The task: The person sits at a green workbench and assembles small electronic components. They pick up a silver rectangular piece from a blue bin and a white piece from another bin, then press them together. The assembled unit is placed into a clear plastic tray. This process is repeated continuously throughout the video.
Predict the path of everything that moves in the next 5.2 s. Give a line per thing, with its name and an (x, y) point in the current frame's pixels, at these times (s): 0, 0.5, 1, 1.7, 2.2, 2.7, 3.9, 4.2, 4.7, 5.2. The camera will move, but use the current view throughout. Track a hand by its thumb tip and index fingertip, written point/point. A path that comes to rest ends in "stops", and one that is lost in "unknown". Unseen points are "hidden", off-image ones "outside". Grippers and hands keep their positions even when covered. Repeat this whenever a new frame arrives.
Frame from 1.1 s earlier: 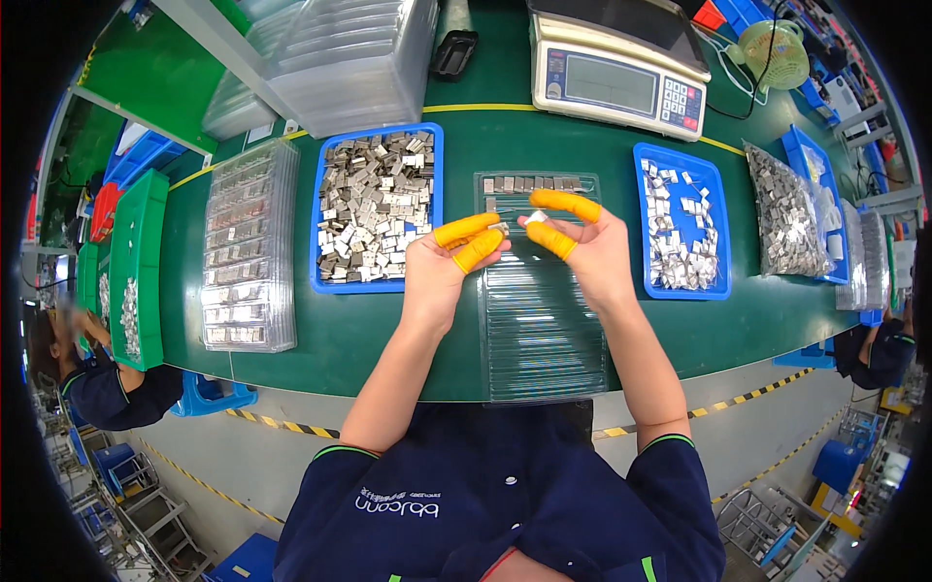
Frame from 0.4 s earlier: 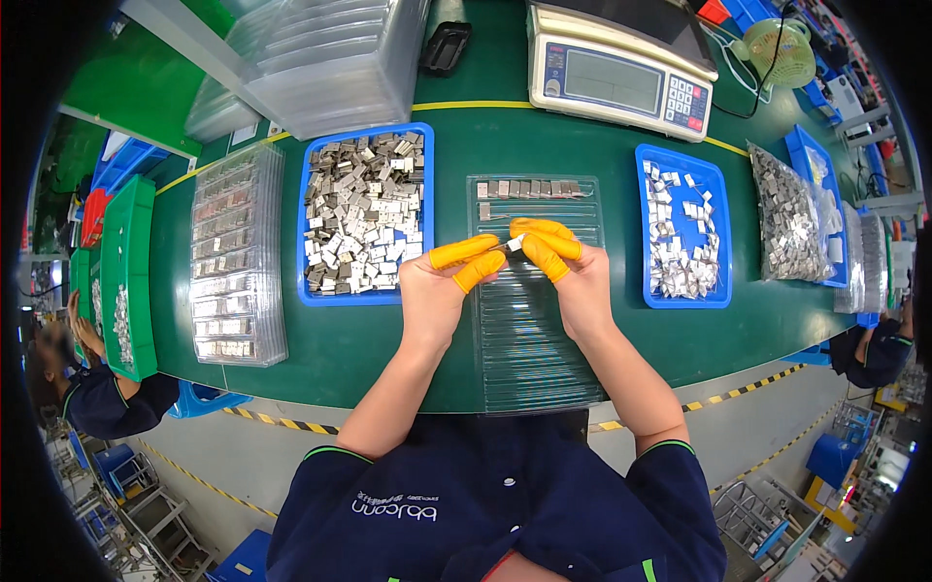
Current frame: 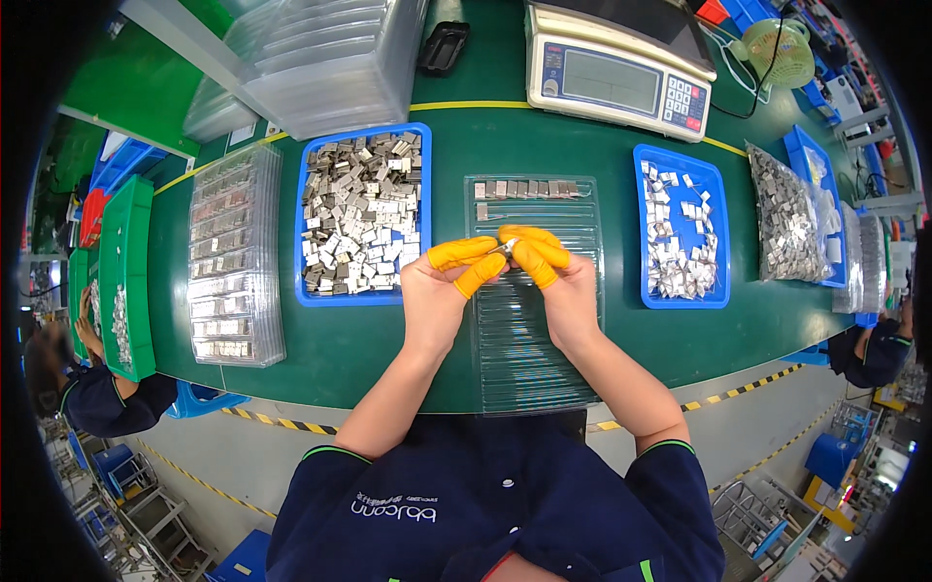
silver rectangular metal shell: (504, 249) (516, 276) (497, 262) (494, 231) (491, 212) stops
silver rectangular metal shell: hidden hidden hidden hidden hidden (373, 210) (517, 260) (509, 252) (520, 270) (520, 297)
small white insert piece: hidden hidden hidden hidden hidden hidden (542, 240) (525, 247) (526, 267) hidden
left hand: (493, 260)/(487, 241) (500, 281)/(496, 256) (484, 280)/(473, 250) (375, 293)/(353, 266) (396, 223)/(382, 207) (391, 208)/(382, 196) (508, 275)/(508, 249) (506, 271)/(502, 244) (509, 284)/(507, 258) (505, 299)/(504, 278)
right hand: (517, 255)/(507, 239) (517, 272)/(507, 258) (502, 273)/(493, 255) (505, 222)/(503, 210) (660, 222)/(670, 199) (674, 229)/(684, 221) (555, 244)/(552, 220) (539, 257)/(535, 231) (533, 275)/(526, 252) (523, 310)/(520, 284)

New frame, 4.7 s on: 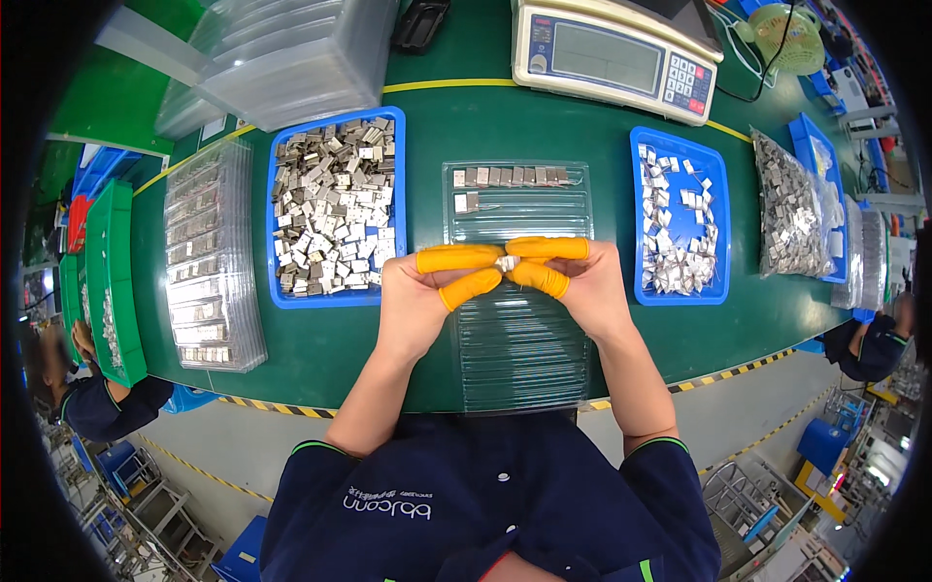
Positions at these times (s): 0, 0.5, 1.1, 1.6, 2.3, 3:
silver rectangular metal shell: (504, 263) (503, 293) hidden hidden (484, 201) (484, 201)
left hand: (491, 281)/(489, 252) (487, 297)/(486, 274) (453, 269)/(453, 236) (352, 277)/(350, 252) (384, 199)/(375, 181) (369, 223)/(358, 207)
right hand: (517, 271)/(510, 246) (506, 310)/(502, 282) (509, 241)/(509, 221) (497, 210)/(494, 196) (656, 208)/(667, 192) (682, 195)/(689, 184)

